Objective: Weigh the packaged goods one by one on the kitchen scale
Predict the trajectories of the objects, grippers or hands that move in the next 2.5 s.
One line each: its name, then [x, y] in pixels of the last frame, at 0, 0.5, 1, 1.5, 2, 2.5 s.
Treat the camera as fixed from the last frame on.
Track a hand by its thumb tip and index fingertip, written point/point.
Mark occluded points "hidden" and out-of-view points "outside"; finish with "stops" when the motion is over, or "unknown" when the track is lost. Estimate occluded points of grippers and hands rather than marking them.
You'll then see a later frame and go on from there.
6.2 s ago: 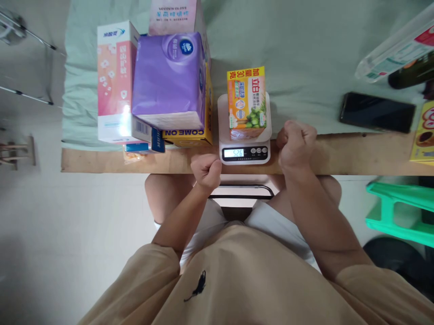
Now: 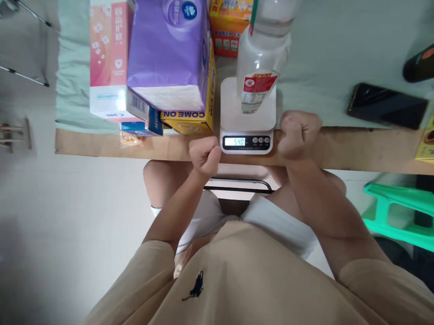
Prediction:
clear bottle with red label: [263, 54] [263, 54] [263, 54] [263, 54] [263, 43] [319, 1]
left hand: [217, 146]/[209, 161] [215, 138]/[204, 154] [218, 140]/[204, 155] [219, 141]/[209, 157] [247, 113]/[238, 66] [266, 80]/[267, 33]
right hand: [285, 115]/[293, 136] [280, 112]/[290, 133] [285, 109]/[293, 131] [290, 104]/[291, 126] [253, 96]/[282, 38] [267, 59]/outside

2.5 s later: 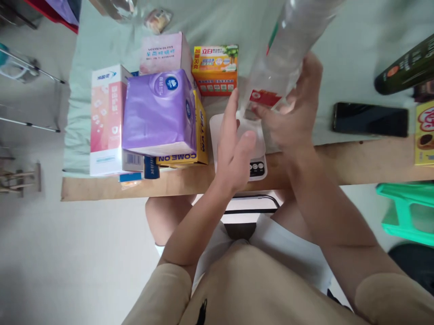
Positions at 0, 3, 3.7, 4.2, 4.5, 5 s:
clear bottle with red label: [281, 59] outside stops
dark green spray bottle: [407, 69] [248, 90] [247, 95] stops
left hand: [245, 136]/[241, 92] [232, 116]/[230, 92] [211, 188]/[200, 204] [218, 180]/[208, 194] [220, 180]/[211, 194] [219, 180]/[212, 194]
right hand: [246, 108]/[291, 55] [255, 136]/[260, 95] [290, 174]/[298, 191] [268, 173]/[278, 187] stops

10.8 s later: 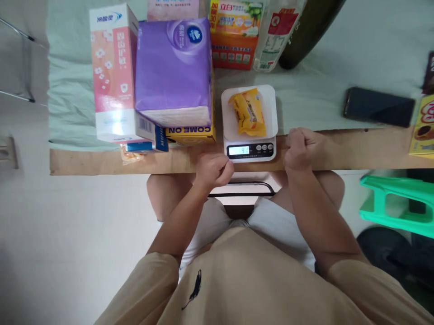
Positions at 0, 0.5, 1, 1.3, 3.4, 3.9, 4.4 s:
small yellow snack packet: [248, 112] [248, 112] [246, 107] [248, 106] [320, 57] stops
white Super Meal box: hidden hidden hidden hidden outside outside [376, 62]
left hand: [230, 162]/[218, 175] [230, 161]/[219, 175] [229, 161]/[218, 174] [254, 142]/[248, 115] outside unknown
right hand: [290, 131]/[298, 150] [291, 128]/[293, 149] [240, 115]/[255, 101] [250, 105]/[250, 91] unknown

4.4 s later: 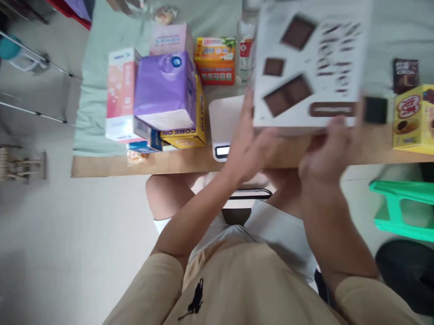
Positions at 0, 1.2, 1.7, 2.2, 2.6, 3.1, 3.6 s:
white Super Meal box: [309, 68] [235, 104] [235, 104] [235, 104] [235, 104] [237, 103] [162, 17]
left hand: [268, 107]/[280, 73] [200, 164]/[192, 182] [205, 164]/[199, 181] [205, 164]/[202, 181] [205, 163]/[205, 173] [226, 156]/[205, 125] unknown
right hand: [316, 117]/[321, 91] [281, 145]/[282, 160] unknown

